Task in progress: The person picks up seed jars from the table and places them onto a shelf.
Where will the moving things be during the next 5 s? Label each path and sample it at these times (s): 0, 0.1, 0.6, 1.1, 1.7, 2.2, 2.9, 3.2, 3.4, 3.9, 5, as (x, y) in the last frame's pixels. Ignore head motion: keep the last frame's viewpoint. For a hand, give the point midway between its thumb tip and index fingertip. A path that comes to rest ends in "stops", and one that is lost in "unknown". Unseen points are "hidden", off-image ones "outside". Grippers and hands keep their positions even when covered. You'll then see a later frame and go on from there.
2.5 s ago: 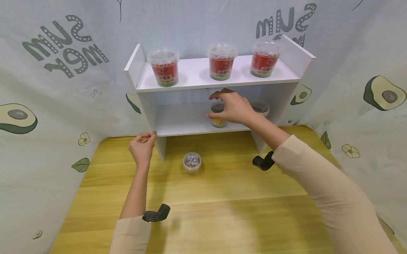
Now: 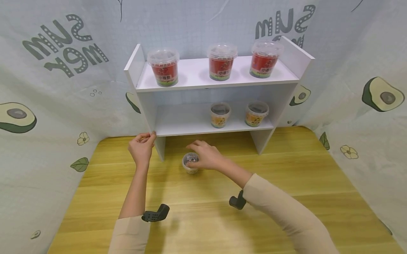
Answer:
small clear seed jar with yellow label: (191, 163) (191, 163) (190, 163) (190, 164) (190, 163) (193, 164) (193, 147) (193, 144) (192, 137) (188, 128) (175, 119)
right hand: (193, 157) (193, 158) (192, 161) (193, 163) (193, 163) (195, 163) (196, 146) (195, 142) (194, 136) (188, 124) (176, 115)

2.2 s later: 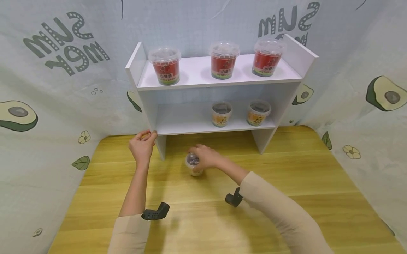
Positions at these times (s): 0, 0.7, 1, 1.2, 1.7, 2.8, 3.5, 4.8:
small clear seed jar with yellow label: (195, 164) (195, 146) (194, 143) (194, 136) (189, 127) (176, 118) stops
right hand: (197, 162) (197, 145) (196, 141) (195, 135) (190, 123) (178, 114) (174, 114) unknown

